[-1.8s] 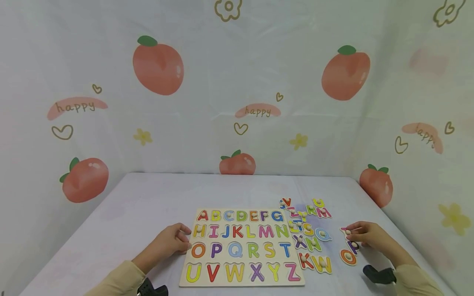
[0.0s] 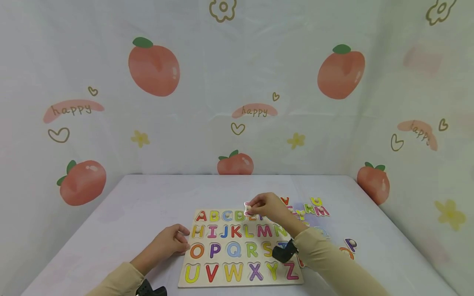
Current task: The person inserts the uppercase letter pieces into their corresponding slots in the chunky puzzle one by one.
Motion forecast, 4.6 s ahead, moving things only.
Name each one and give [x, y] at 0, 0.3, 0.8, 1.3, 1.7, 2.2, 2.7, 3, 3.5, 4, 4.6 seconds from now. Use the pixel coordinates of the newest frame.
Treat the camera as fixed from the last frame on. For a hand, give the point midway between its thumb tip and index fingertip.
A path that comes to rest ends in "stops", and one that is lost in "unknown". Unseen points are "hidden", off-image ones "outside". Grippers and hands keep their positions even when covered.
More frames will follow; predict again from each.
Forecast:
pink letter I piece: [248, 209] [228, 217] [212, 229] stops
right hand: [247, 211] [227, 219] [211, 230] [209, 234] [208, 234] [215, 226] [248, 213] [275, 209] [292, 206] [282, 200] [280, 204]

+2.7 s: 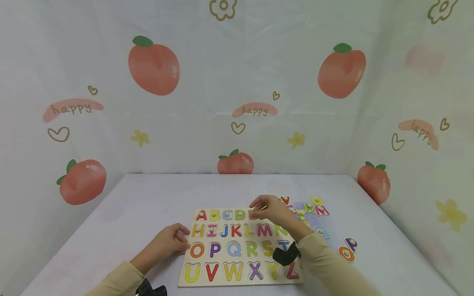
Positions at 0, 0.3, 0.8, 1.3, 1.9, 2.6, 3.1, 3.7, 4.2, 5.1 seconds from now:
blue letter J piece: [281, 203] [281, 203] [281, 203] [281, 203] [281, 203] [281, 202] [276, 197] [244, 206] [227, 227] [224, 230]
right hand: [248, 213] [275, 208] [292, 205] [282, 199] [280, 204] [280, 204] [275, 196] [240, 208] [224, 231] [221, 234]

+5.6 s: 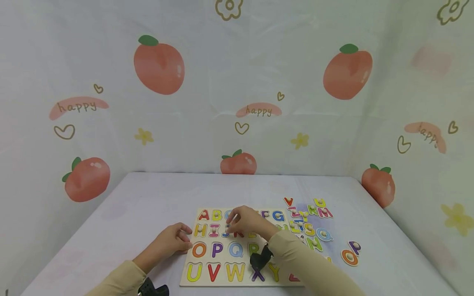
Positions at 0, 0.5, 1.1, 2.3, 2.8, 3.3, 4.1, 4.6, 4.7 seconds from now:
red letter K piece: [306, 261] [306, 261] [306, 261] [306, 261] [306, 261] [306, 261] [273, 225] [249, 225] [244, 228]
right hand: [225, 229] [255, 207] [300, 208] [303, 261] [303, 264] [303, 263] [268, 227] [244, 226] [240, 228]

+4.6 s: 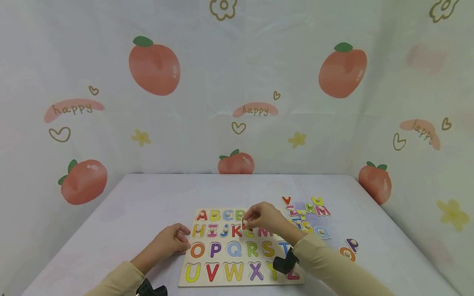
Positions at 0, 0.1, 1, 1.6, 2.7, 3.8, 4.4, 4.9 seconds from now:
red letter K piece: [247, 224] [242, 227] [236, 230] stops
right hand: [242, 226] [238, 228] [231, 232] [231, 233] [287, 207] [289, 226] stops

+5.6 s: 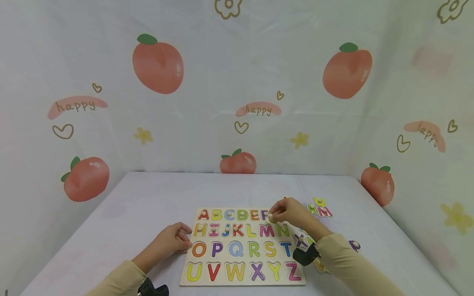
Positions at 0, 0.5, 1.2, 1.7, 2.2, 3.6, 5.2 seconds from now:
yellow letter L piece: [271, 217] [254, 225] [250, 230] stops
right hand: [268, 219] [251, 228] [247, 233] [246, 233] [246, 233] [318, 199] [323, 208]

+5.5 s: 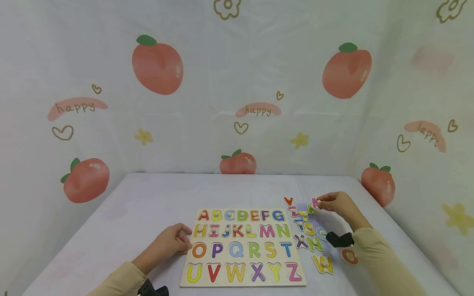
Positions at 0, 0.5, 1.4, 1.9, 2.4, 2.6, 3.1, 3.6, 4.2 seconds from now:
pink letter M piece: [318, 203] [292, 206] [265, 229] stops
right hand: [316, 204] [291, 208] [263, 231] [263, 233] [264, 232] [270, 226] [299, 212] [311, 228] [312, 244]

